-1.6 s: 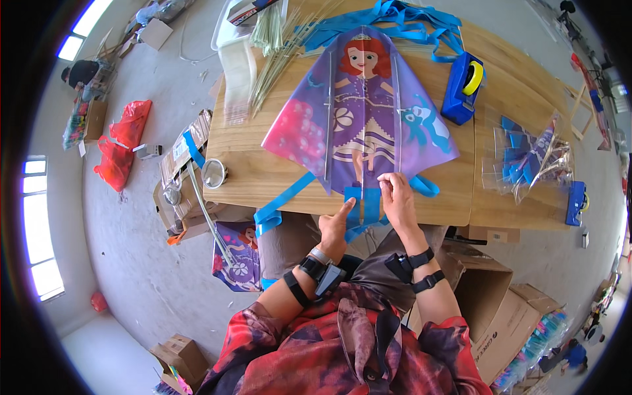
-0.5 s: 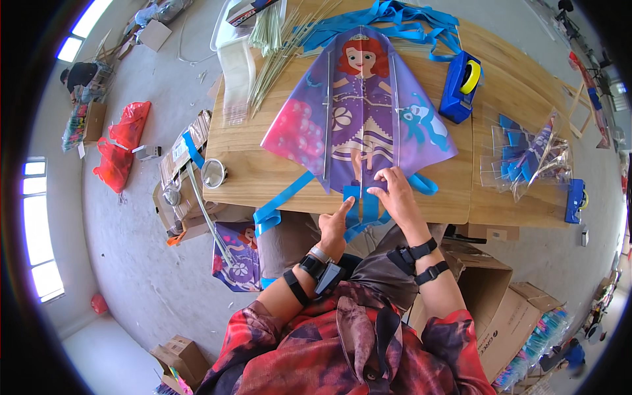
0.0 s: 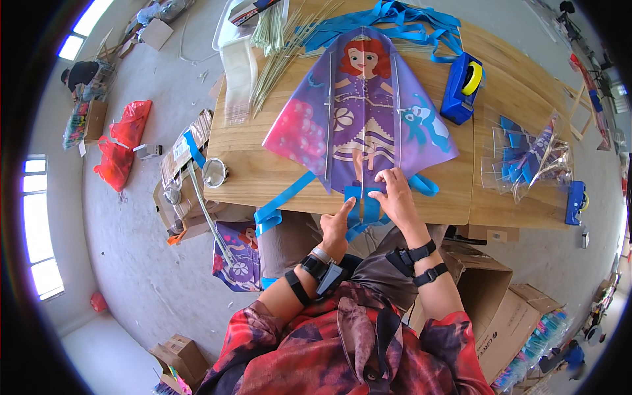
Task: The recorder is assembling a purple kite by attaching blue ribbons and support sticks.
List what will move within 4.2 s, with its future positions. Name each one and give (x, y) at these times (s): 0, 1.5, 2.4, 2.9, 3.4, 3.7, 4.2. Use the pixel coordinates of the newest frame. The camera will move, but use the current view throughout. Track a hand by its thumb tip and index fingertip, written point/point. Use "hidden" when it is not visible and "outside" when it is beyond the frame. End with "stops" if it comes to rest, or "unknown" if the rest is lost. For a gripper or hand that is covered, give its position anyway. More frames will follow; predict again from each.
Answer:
right hand: (372, 195)/(380, 179) (376, 188)/(379, 177) (376, 189)/(379, 178) (377, 187)/(380, 178) (473, 114)/(472, 114) (468, 104)/(466, 107) (474, 102)/(474, 107)

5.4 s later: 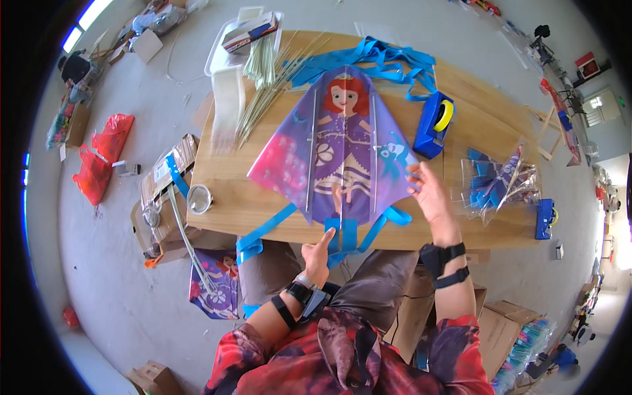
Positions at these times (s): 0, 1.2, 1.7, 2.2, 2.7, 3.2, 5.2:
purple princess kite: (343, 148) (343, 148) (343, 148) (343, 148) (343, 148) (342, 147) (459, 176)
blue ribbon tails: (344, 234) (338, 236) (337, 236) (338, 240) (341, 239) (339, 236) (471, 300)
piece of clear tape: (409, 177) (336, 216) (335, 216) (334, 220) hidden hidden hidden
left hand: (332, 229)/(330, 233) (334, 230)/(333, 235) (333, 226)/(333, 233) (333, 225)/(331, 233) (333, 226)/(331, 231) (331, 223)/(332, 231) (300, 133)/(306, 105)
right hand: (424, 164)/(414, 168) (344, 214)/(335, 218) (344, 215)/(335, 219) (341, 223)/(336, 217) (336, 216)/(346, 202) (332, 197)/(347, 196) (543, 202)/(546, 200)

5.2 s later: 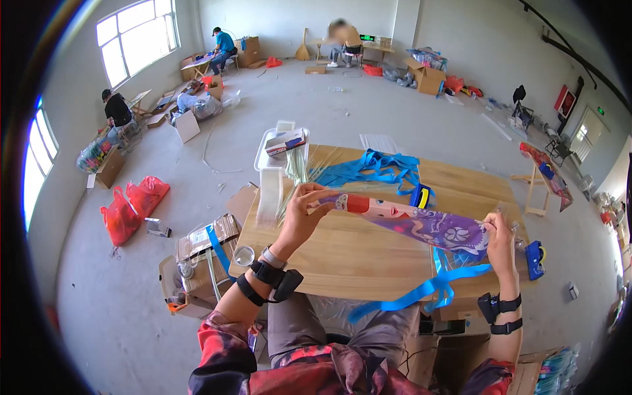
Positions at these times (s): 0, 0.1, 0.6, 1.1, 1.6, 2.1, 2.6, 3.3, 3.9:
purple princess kite: (420, 223) (420, 226) (413, 232) (410, 234) (399, 235) (394, 238) (392, 242) (376, 221) (426, 126)
left hand: (330, 205)/(334, 190) (329, 208)/(333, 194) (322, 212)/(324, 203) (320, 210)/(320, 203) (324, 206)/(324, 201) (352, 209)/(358, 200) (335, 209)/(338, 205) (314, 171)/(319, 173) (389, 55)/(392, 54)
right hand: (489, 225)/(489, 223) (486, 227)/(487, 224) (480, 227)/(481, 224) (468, 227)/(471, 220) (421, 226)/(420, 220) (407, 224)/(406, 217) (414, 231)/(410, 225) (439, 228)/(436, 220) (507, 126)/(504, 126)

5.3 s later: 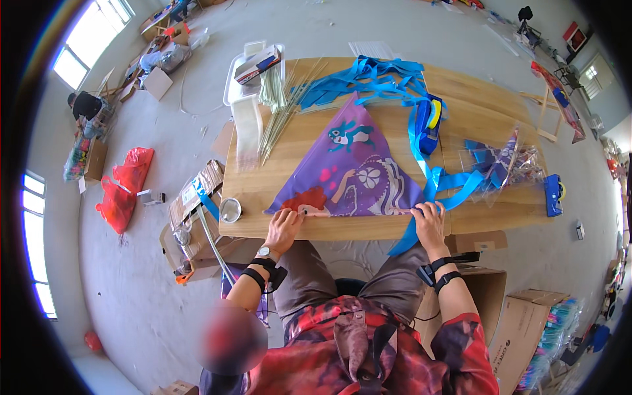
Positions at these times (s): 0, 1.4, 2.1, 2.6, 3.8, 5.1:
right hand: (417, 216)/(414, 211) (362, 242)/(373, 216) (357, 239)/(372, 215) (361, 239)/(377, 213) (386, 230)/(405, 212) (419, 210)/(425, 206)

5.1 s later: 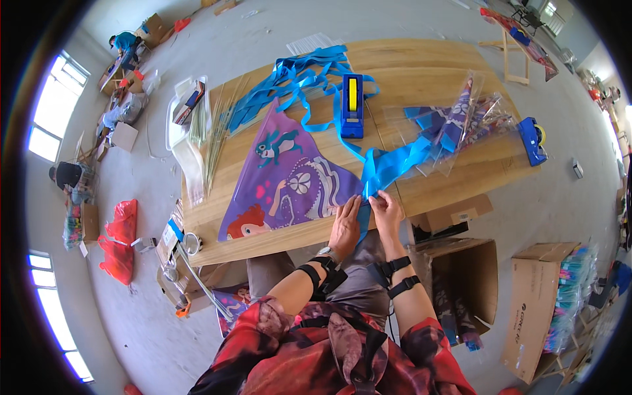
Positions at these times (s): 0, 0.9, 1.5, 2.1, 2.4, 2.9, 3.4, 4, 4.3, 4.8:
blue ribbon tails: (387, 168) (387, 163) (388, 163) (400, 174) (419, 172) (457, 170) (448, 183) (436, 178) (436, 178) (427, 183)
right hand: (370, 199)/(378, 193) (380, 189)/(382, 183) (383, 176)/(378, 171) (422, 169)/(418, 157) (461, 161)/(459, 132) (544, 135)/(546, 127) (513, 144)/(514, 146) (400, 208)/(395, 206) (388, 198)/(384, 195) (385, 189)/(389, 195)

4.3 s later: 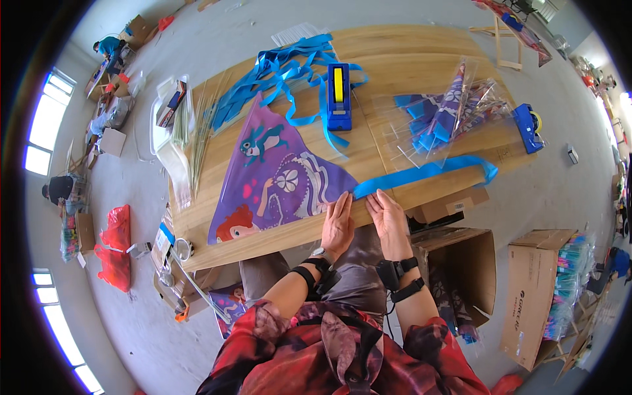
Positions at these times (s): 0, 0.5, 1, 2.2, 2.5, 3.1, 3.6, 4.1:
blue ribbon tails: (427, 171) (420, 175) (421, 174) (358, 136) (316, 186) (292, 197) (289, 198) (297, 198)
left hand: (348, 218)/(349, 196) (348, 219)/(350, 196) (351, 218)/(352, 197) (381, 216)/(373, 189) (386, 219)/(372, 193) (390, 220)/(378, 198) (392, 220)/(378, 195) (354, 240)/(343, 217)
right hand: (379, 192)/(375, 188) (376, 183)/(380, 188) (416, 175)/(410, 164) (340, 138)/(329, 120) (271, 191)/(272, 179) (259, 217)/(257, 201) (254, 222)/(251, 207) (255, 219)/(251, 204)

